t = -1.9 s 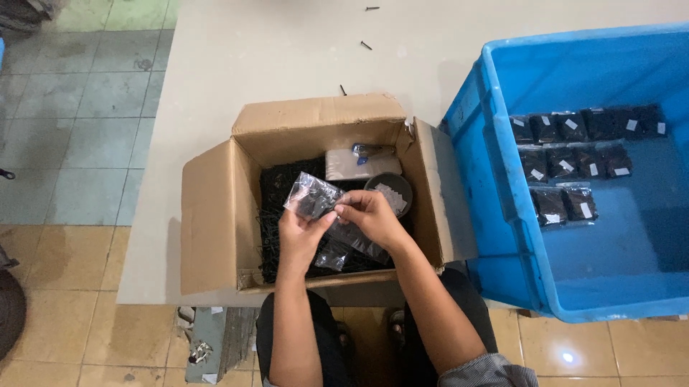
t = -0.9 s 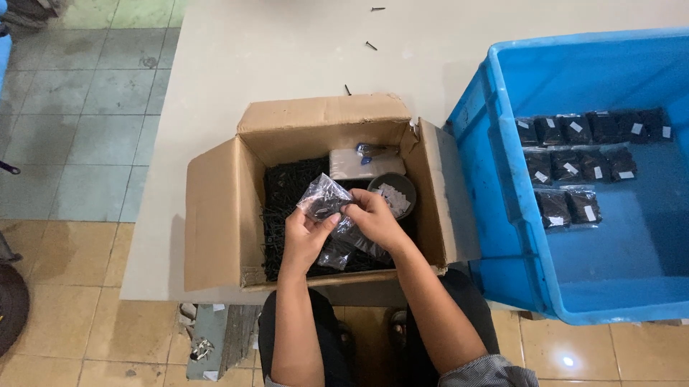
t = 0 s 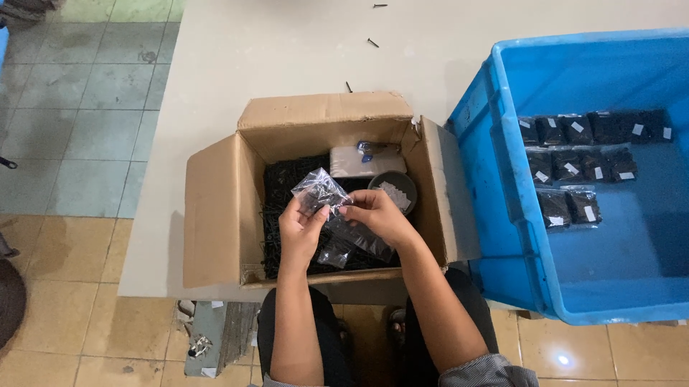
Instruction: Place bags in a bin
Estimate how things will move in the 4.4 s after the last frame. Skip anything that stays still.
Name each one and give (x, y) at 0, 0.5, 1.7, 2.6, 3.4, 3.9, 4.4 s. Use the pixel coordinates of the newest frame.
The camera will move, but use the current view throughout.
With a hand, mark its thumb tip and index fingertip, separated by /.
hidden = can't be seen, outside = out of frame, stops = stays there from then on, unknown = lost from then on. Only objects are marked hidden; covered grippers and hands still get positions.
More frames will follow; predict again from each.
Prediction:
right hand: (339, 212)/(339, 211) (346, 194)/(343, 198) (341, 205)/(343, 204) (344, 210)/(343, 208) (338, 208)/(340, 203) stops

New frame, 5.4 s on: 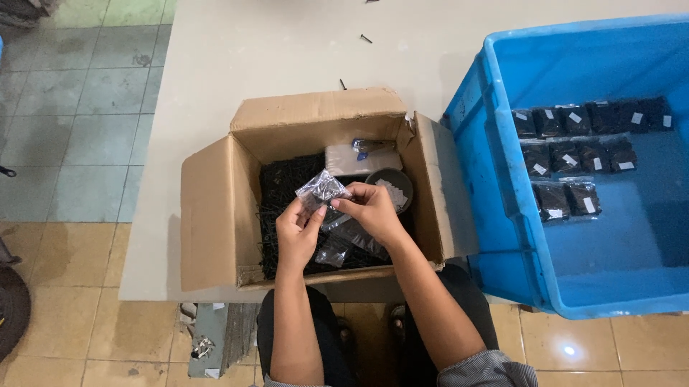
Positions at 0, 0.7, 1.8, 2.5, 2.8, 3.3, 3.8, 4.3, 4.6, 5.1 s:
clear plastic bag of black screws: (322, 192) (319, 189) (320, 189) (329, 195) (326, 195) (337, 200) (332, 193) (321, 196) (324, 196) (325, 200)
left hand: (326, 207)/(320, 193) (321, 206)/(313, 190) (321, 208)/(313, 192) (333, 212)/(325, 197) (327, 210)/(320, 196) (338, 217)/(333, 199) (336, 212)/(327, 196) (327, 209)/(317, 196) stops
right hand: (330, 204)/(334, 202) (329, 202)/(329, 197) (334, 200)/(333, 194) (339, 198)/(340, 199) (336, 200)/(338, 202) (349, 202)/(346, 204) (346, 202)/(341, 183) (338, 197)/(336, 195) (345, 194)/(342, 196) (337, 201)/(339, 201)

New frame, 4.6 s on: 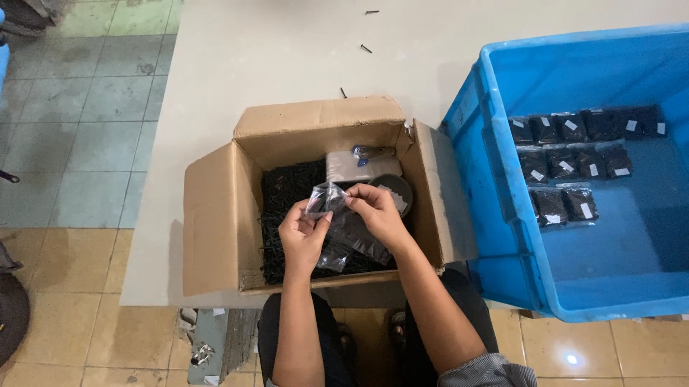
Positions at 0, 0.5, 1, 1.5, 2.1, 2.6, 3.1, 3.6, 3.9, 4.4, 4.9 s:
left hand: (329, 215)/(319, 203) (333, 217)/(321, 203) (330, 214)/(317, 199) (339, 218)/(333, 204) (322, 213)/(311, 201) (323, 213)/(308, 199) (333, 219)/(325, 206) (333, 218)/(325, 206) (336, 221)/(330, 205) (328, 215)/(319, 199) (326, 214)/(319, 198)
right hand: (345, 198)/(342, 201) (337, 206)/(340, 205) (338, 204)/(336, 200) (347, 207)/(344, 204) (341, 205)/(336, 200) (334, 212)/(338, 207) (341, 206)/(341, 208) (337, 207)/(342, 205) (342, 208)/(345, 205) (337, 209)/(338, 204) (343, 208)/(340, 205)

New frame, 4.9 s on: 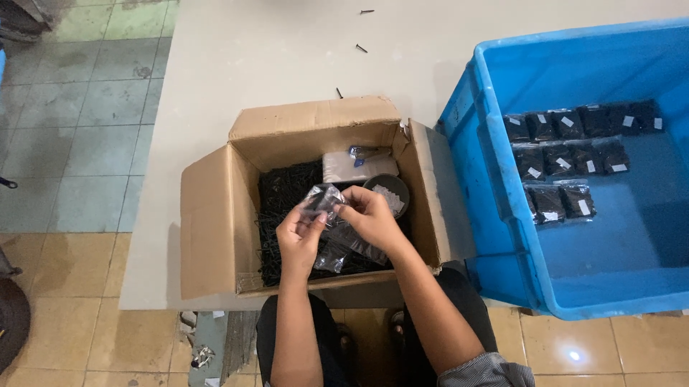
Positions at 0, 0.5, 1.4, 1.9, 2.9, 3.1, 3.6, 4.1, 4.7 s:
left hand: (323, 215)/(316, 199) (323, 212)/(320, 209) (311, 207)/(307, 206) (317, 210)/(312, 205) (310, 207)/(304, 206) (309, 207)/(304, 206) (314, 208)/(308, 202) (318, 208)/(310, 201) (331, 214)/(320, 201)
right hand: (339, 209)/(336, 206) (337, 199)/(334, 194) (327, 220)/(329, 211) (330, 220)/(334, 216) (330, 214)/(330, 209) (330, 214)/(329, 208) (329, 213)/(329, 207) (327, 209)/(330, 203) (346, 207)/(341, 209)

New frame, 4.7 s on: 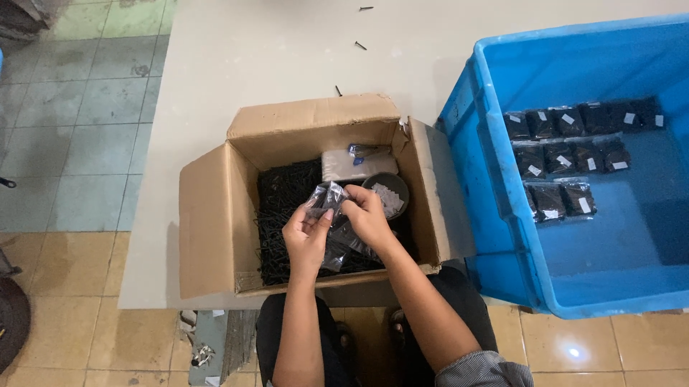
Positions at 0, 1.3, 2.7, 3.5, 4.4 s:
right hand: (345, 206)/(340, 207) (336, 207)/(337, 202) (335, 205)/(335, 207) (327, 209)/(332, 201) (340, 220)/(339, 217)

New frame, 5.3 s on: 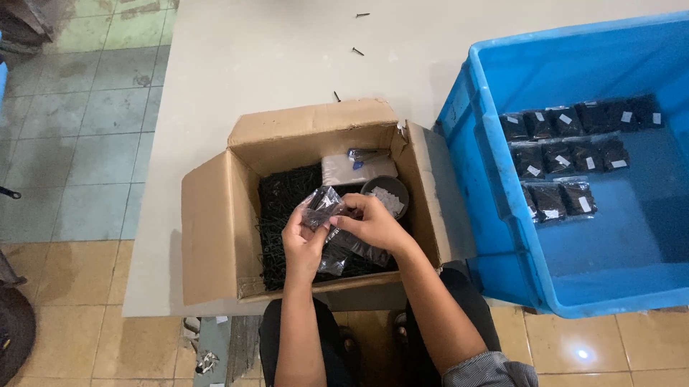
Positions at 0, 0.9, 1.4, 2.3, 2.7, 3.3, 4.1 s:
left hand: (329, 225)/(318, 201) (336, 220)/(329, 203) (335, 219)/(326, 204) (334, 219)/(327, 210) (323, 214)/(315, 209) (316, 214)/(310, 208) (332, 219)/(323, 207)
right hand: (335, 219)/(334, 220) (347, 205)/(346, 208) (344, 208)/(342, 207) (334, 230)/(342, 230) (323, 225)/(325, 223) (319, 231)/(320, 223) (337, 212)/(340, 212)

